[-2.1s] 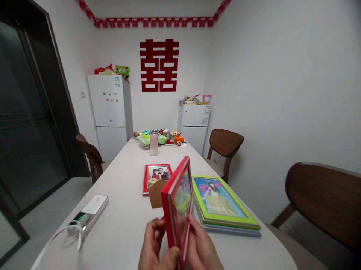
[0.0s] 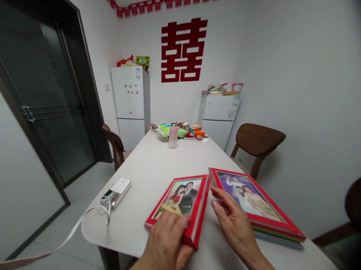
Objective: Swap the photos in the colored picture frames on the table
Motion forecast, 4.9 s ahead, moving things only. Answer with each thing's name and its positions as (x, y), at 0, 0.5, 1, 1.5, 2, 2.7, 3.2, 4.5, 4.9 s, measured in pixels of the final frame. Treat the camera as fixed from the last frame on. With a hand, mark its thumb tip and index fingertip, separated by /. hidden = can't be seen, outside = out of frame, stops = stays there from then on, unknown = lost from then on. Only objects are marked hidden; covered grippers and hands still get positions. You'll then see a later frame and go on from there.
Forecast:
red picture frame: (180, 202) (164, 200) (173, 210) (178, 214) (175, 211) (176, 211) (179, 214) (181, 215) (184, 215)
brown frame backing board: hidden (164, 198) (172, 208) (176, 211) (173, 209) (174, 209) (176, 212) (128, 211) (137, 215)
photo of couple in red dress and dark suit: (180, 200) hidden hidden hidden hidden hidden hidden (183, 214) (183, 214)
left hand: (191, 243)/(191, 221) (148, 206)/(147, 193) (153, 231)/(152, 213) (157, 223)/(156, 204) (155, 220)/(155, 202) (153, 220)/(155, 202) (157, 222)/(158, 203) (124, 206)/(128, 205) (130, 215)/(130, 200)
right hand: (210, 202)/(208, 189) (177, 214)/(174, 201) (183, 224)/(177, 216) (192, 207)/(189, 208) (177, 228)/(170, 225) (161, 198)/(161, 201) (174, 188)/(173, 187) (195, 211)/(195, 201) (203, 208)/(202, 193)

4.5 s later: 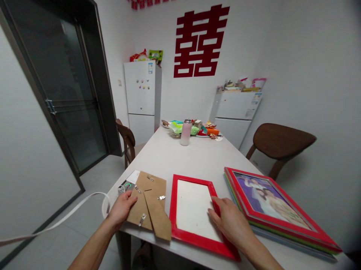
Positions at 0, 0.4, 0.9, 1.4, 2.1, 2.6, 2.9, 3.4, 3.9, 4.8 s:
red picture frame: (197, 210) (200, 211) (206, 206) (199, 212) stops
brown frame backing board: (146, 200) (154, 206) (151, 203) stops
photo of couple in red dress and dark suit: (196, 209) (196, 209) (197, 197) (165, 201) (168, 202) (174, 195) (183, 180) (204, 210) (200, 208) (199, 211)
left hand: (142, 196)/(144, 195) (146, 204)/(146, 191) (211, 225)/(208, 195) (146, 208)/(145, 195) (149, 212)/(152, 201) (174, 228)/(173, 197) (176, 199)/(179, 183) (181, 217)/(177, 198) (189, 241)/(188, 215) (190, 243)/(188, 216)
right hand: (211, 208)/(210, 198) (219, 206)/(219, 191) (214, 194)/(220, 178) (220, 209)/(218, 197) (196, 206)/(195, 196) (183, 192)/(180, 187) (191, 188)/(188, 181) (216, 194)/(210, 188) (210, 194)/(203, 190) (205, 196)/(211, 197)

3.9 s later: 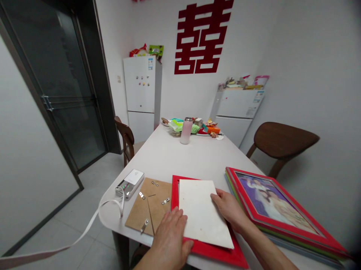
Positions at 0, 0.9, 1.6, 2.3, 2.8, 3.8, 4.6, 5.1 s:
brown frame backing board: (150, 204) (150, 204) (152, 204) (200, 212) (198, 207) (198, 208) (194, 210) (194, 212)
left hand: (190, 246)/(188, 218) (191, 248)/(188, 218) (140, 239)/(142, 209) (189, 243)/(187, 217) (198, 249)/(191, 221) (197, 253)/(192, 232) (192, 259)/(189, 227) (191, 260)/(187, 231)
right hand: (212, 195)/(204, 191) (207, 197)/(212, 198) (162, 228)/(158, 208) (223, 237)/(210, 219) (214, 227)/(207, 212) (203, 241)/(192, 230) (196, 227)/(186, 214) (185, 206)/(178, 205)

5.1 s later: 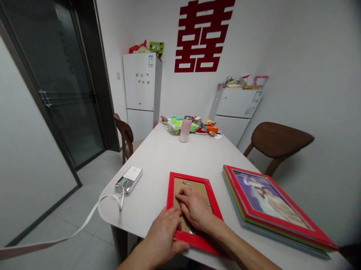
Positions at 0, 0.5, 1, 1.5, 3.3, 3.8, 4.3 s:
red picture frame: (193, 208) (194, 207) (197, 191) (253, 183) (205, 168) (209, 167) (213, 168)
brown frame backing board: (192, 206) (193, 206) (196, 191) hidden hidden hidden hidden
photo of couple in red dress and dark suit: hidden hidden hidden (249, 182) (203, 168) (207, 165) (211, 167)
green picture frame: (278, 235) (278, 235) (278, 235) (278, 235) (209, 198) (195, 191) (200, 193)
blue-gray picture frame: (283, 244) (283, 244) (283, 244) (283, 244) (209, 201) (195, 195) (201, 197)
left hand: (189, 252)/(185, 224) (189, 256)/(185, 217) (187, 222)/(180, 218) (245, 199)/(224, 180) (216, 201)/(207, 182) unknown
right hand: (183, 201)/(177, 200) (187, 179)/(188, 182) (225, 184)/(218, 180) (268, 190)/(267, 181) (217, 175)/(214, 174) (227, 180)/(217, 177) (229, 183)/(220, 177)

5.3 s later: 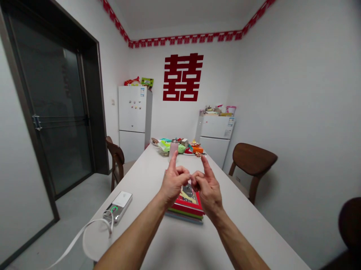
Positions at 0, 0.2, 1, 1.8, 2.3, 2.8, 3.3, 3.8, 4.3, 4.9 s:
red picture frame: (186, 195) (186, 195) (186, 195) (181, 187) (213, 219) (195, 248) (188, 239) (191, 232) (191, 230) (187, 232)
brown frame backing board: hidden hidden hidden hidden (210, 222) (193, 249) (186, 241) (188, 233) (186, 229) (187, 232)
photo of couple in red dress and dark suit: (187, 194) (187, 194) (187, 194) (181, 186) hidden hidden hidden hidden hidden hidden
left hand: (191, 174)/(176, 153) (202, 181)/(186, 155) (183, 183)/(187, 205) (184, 205)/(187, 202) (206, 259)/(210, 233) outside outside (176, 250)/(175, 226) (175, 243)/(172, 220) (171, 249)/(171, 221)
right hand: (195, 176)/(203, 156) (196, 180)/(204, 159) (196, 175)/(193, 192) (184, 210)/(179, 202) (237, 213)/(224, 199) (216, 249)/(215, 230) (209, 241)/(204, 227) (204, 231)/(199, 227) (187, 241)/(184, 235) (180, 242)/(177, 237)

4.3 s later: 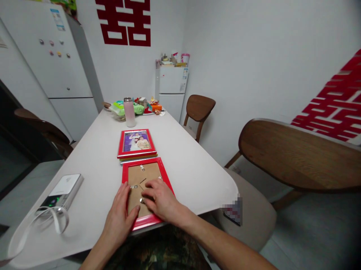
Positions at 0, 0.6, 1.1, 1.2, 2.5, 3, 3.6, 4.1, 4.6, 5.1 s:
red picture frame: (147, 190) (147, 192) (146, 192) (146, 192) (156, 191) (157, 194) (161, 190) (162, 189) (164, 185) (165, 189)
brown frame backing board: (146, 187) (143, 191) (143, 191) (143, 191) (153, 191) (127, 193) (105, 204) (106, 204) (102, 205) (102, 205)
photo of couple in red dress and dark suit: hidden hidden hidden hidden hidden (147, 193) (147, 193) (147, 193) (150, 186) (117, 191)
left hand: (136, 204)/(131, 186) (134, 210)/(130, 187) (133, 212)/(130, 187) (133, 212)/(130, 187) (145, 207)/(137, 185) (121, 188)/(125, 182) (95, 201)/(88, 189) (112, 204)/(112, 186) (161, 196)/(148, 171) (122, 189)/(118, 166)
right hand: (147, 197)/(144, 194) (140, 201)/(137, 198) (132, 186)/(132, 187) (132, 184)/(133, 185) (162, 194)/(158, 184) (146, 193)/(142, 182) (172, 178)/(172, 167) (175, 175)/(175, 162) (169, 169)/(175, 154) (175, 171)/(175, 160)

